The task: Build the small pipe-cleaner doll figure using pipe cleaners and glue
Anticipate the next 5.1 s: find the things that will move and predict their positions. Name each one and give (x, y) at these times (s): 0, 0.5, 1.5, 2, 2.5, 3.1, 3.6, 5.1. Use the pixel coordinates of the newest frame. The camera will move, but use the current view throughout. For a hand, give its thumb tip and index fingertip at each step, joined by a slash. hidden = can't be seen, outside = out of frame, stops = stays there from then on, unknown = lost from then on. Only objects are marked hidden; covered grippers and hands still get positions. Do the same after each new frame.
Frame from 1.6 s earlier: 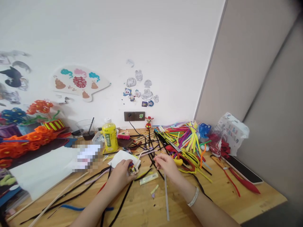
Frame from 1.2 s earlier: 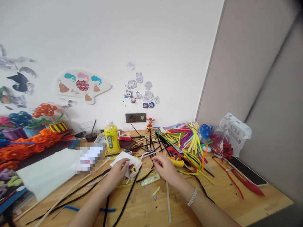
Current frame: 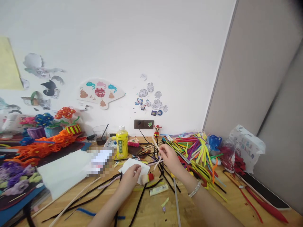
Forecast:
beige pipe cleaner: (158, 154) (147, 183) (154, 172) (151, 172) (153, 172) stops
left hand: (141, 167)/(143, 169) (149, 167)/(149, 174) (154, 173)/(156, 172) (153, 174)/(151, 173) (152, 175)/(153, 176) (152, 179)/(152, 176) (153, 179)/(154, 169) (154, 175)/(154, 177)
right hand: (161, 150)/(159, 151) (147, 184)/(147, 181) (155, 173)/(159, 176) (156, 175)/(156, 173) (156, 174)/(156, 175) (156, 174)/(156, 177) (156, 174)/(155, 179) (155, 175)/(153, 179)

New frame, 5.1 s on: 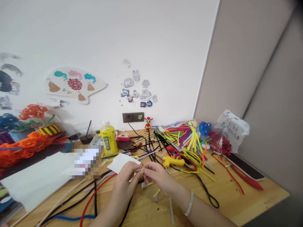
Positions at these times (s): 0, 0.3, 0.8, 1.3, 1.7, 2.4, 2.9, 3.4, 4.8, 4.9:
beige pipe cleaner: (142, 169) (141, 168) (143, 169) (142, 169) (143, 170) (139, 170) (140, 169) (143, 168) (145, 174) (145, 174)
left hand: (142, 170)/(143, 172) (138, 173)/(142, 173) (140, 173)/(144, 171) (142, 170)/(141, 177) (145, 171)/(143, 179) (140, 163)/(139, 169) (141, 166)/(141, 172) (145, 170)/(140, 179) (144, 168)/(142, 174) (145, 169)/(143, 175)
right hand: (143, 170)/(142, 173) (142, 171)/(143, 175) (142, 169)/(145, 173) (144, 169)/(144, 172) (144, 169)/(145, 172) (141, 175)/(138, 171) (143, 172)/(142, 175) (145, 168)/(145, 172) stops

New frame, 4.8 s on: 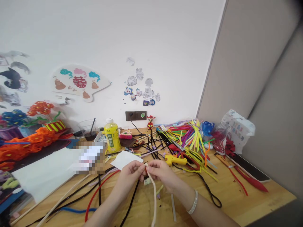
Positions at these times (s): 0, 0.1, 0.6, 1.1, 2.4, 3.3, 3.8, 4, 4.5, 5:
beige pipe cleaner: (148, 172) (148, 172) (147, 173) (145, 168) (144, 174) (146, 166) (147, 168) (147, 166) stops
left hand: (147, 165)/(145, 171) (148, 166)/(146, 172) (150, 169)/(148, 173) (147, 171)/(144, 177) (150, 181)/(146, 188) (150, 169)/(149, 173) (151, 170)/(149, 175) (150, 168)/(149, 172) (149, 168)/(146, 166) (147, 170)/(150, 169)
right hand: (145, 168)/(147, 172) (146, 166)/(147, 170) (147, 168)/(149, 170) (146, 170)/(148, 175) (145, 179)/(147, 181) (148, 168)/(148, 169) (148, 169)/(146, 167) (148, 168)/(148, 167) (146, 168)/(148, 177) (148, 167)/(147, 169)

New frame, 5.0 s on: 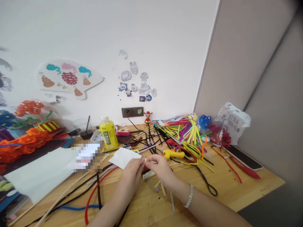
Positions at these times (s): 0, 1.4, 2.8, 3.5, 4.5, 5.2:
beige pipe cleaner: (145, 161) (143, 161) (140, 155) (130, 151) (130, 153) (128, 154)
red-handled scissors: (173, 144) (173, 144) (173, 144) (169, 145) hidden (151, 162)
left hand: (145, 166)/(148, 164) (147, 162)/(145, 170) (140, 156)/(138, 158) (126, 152)/(124, 152) (131, 154)/(129, 158) (130, 153)/(129, 157)

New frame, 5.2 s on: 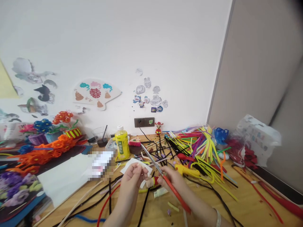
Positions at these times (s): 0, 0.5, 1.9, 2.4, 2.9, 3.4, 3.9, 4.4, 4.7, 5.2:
beige pipe cleaner: (142, 166) (149, 169) (156, 178) (151, 170) (153, 171) (156, 174) (156, 173) (156, 174) (156, 176) (156, 173)
red-handled scissors: (164, 178) (199, 153) (201, 161) stops
pale yellow lighter: (160, 192) (160, 192) hidden (162, 192) (165, 167) (164, 176) (163, 174) (163, 176) (162, 177) (162, 175)
left hand: (144, 166)/(142, 169) (150, 169)/(148, 168) (159, 178)/(158, 188) (150, 171)/(147, 181) (152, 172)/(150, 182) (155, 175)/(153, 187) (155, 175)/(154, 187) (156, 179)/(154, 189) (154, 177)/(152, 186) (156, 175)/(152, 185)
right hand: (157, 179)/(158, 176) (202, 156)/(200, 153) (159, 177)/(158, 182) (161, 195)/(161, 187) (162, 170)/(158, 168) (164, 173)/(168, 182) (163, 173)/(168, 182) (163, 174)/(169, 183) (162, 176)/(169, 184) (160, 176)/(163, 182)

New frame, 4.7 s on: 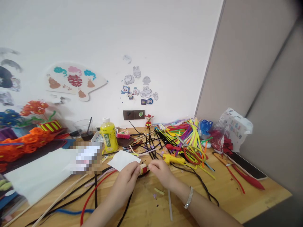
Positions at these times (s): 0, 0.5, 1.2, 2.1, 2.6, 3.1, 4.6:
left hand: (141, 167)/(139, 176) (142, 165)/(139, 174) (145, 167)/(145, 171) (145, 170)/(143, 175) (141, 165)/(139, 171) stops
right hand: (149, 165)/(155, 172) (146, 166)/(149, 172) (144, 167)/(146, 169) (147, 167)/(150, 169) (149, 161)/(152, 168) (150, 163)/(155, 170) (148, 164)/(153, 172)

